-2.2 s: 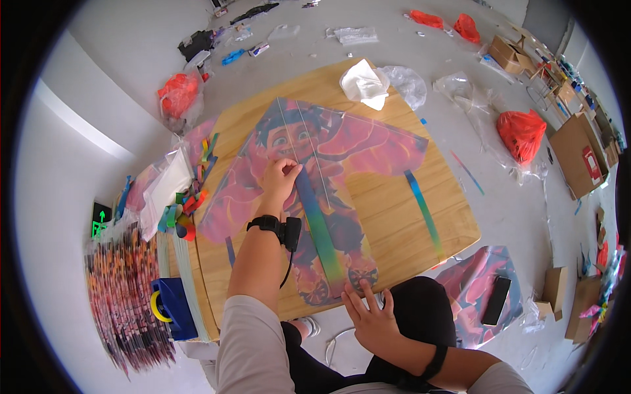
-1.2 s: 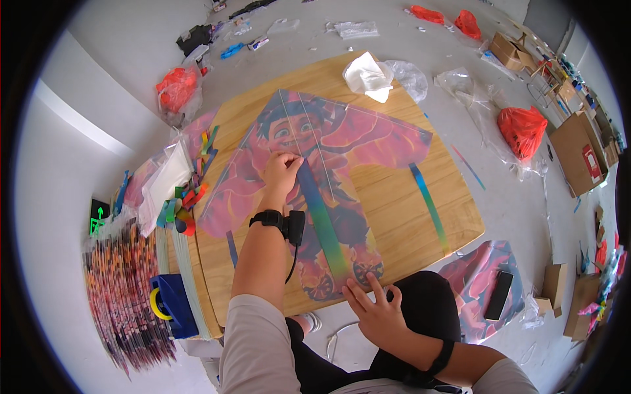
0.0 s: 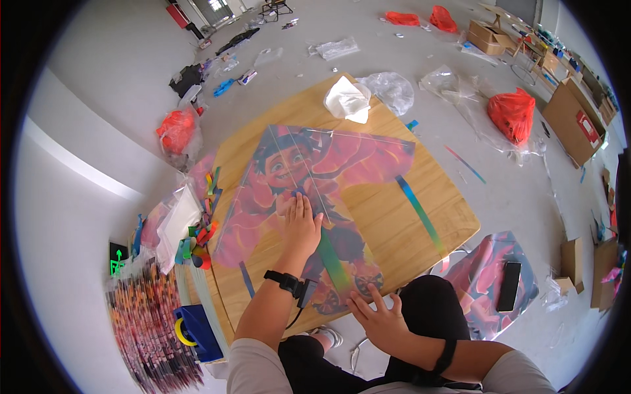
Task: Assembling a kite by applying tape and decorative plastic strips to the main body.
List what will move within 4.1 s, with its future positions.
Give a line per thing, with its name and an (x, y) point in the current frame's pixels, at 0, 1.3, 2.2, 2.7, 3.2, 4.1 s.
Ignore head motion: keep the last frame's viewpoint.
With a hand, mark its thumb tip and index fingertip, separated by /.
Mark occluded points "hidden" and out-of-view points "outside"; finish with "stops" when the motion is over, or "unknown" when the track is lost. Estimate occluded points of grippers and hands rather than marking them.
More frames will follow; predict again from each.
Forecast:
left hand: (317, 213)/(304, 197) (290, 194)/(288, 181) (305, 337)/(310, 330) (328, 281)/(319, 262) (328, 273)/(308, 253) (326, 268)/(303, 245)
right hand: (369, 321)/(353, 302) (370, 323)/(353, 301) (376, 308)/(365, 299) (368, 281)/(358, 259) (359, 273)/(346, 248) (347, 259)/(337, 230)

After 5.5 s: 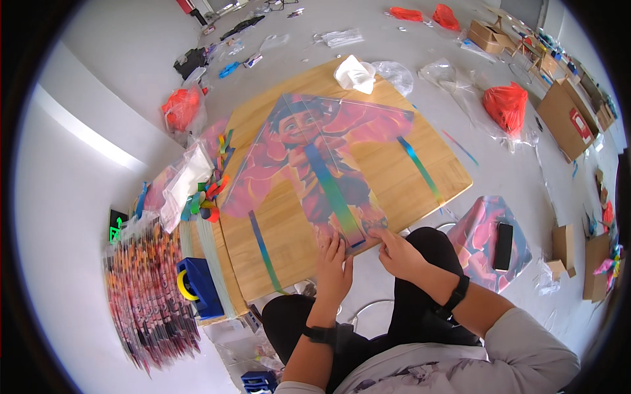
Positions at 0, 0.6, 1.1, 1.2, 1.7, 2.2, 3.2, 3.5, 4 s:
left hand: (350, 257)/(344, 242) (355, 262)/(344, 240) (355, 259)/(344, 238) (357, 259)/(346, 237) (357, 256)/(342, 235) (369, 256)/(354, 232) stops
right hand: (386, 254)/(377, 233) (380, 251)/(371, 233) (380, 254)/(369, 237) (379, 254)/(369, 236) (386, 246)/(375, 237) (350, 189)/(332, 174) (321, 173)/(316, 151) (319, 169)/(315, 148) (319, 152)/(313, 142)

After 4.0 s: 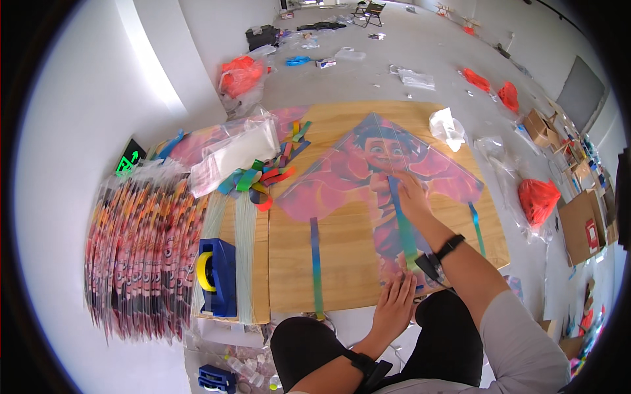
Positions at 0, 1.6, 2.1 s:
pink cartoon-printed kite: (391, 187) (381, 190) (370, 192)
blue-green gradient plastic strip: (405, 230) (388, 235) (377, 239)
left hand: (413, 303)/(412, 278) (290, 208)/(275, 214) (270, 204)/(264, 208)
right hand: (399, 187)/(396, 176) (457, 299)/(455, 299) (449, 306)/(448, 303)

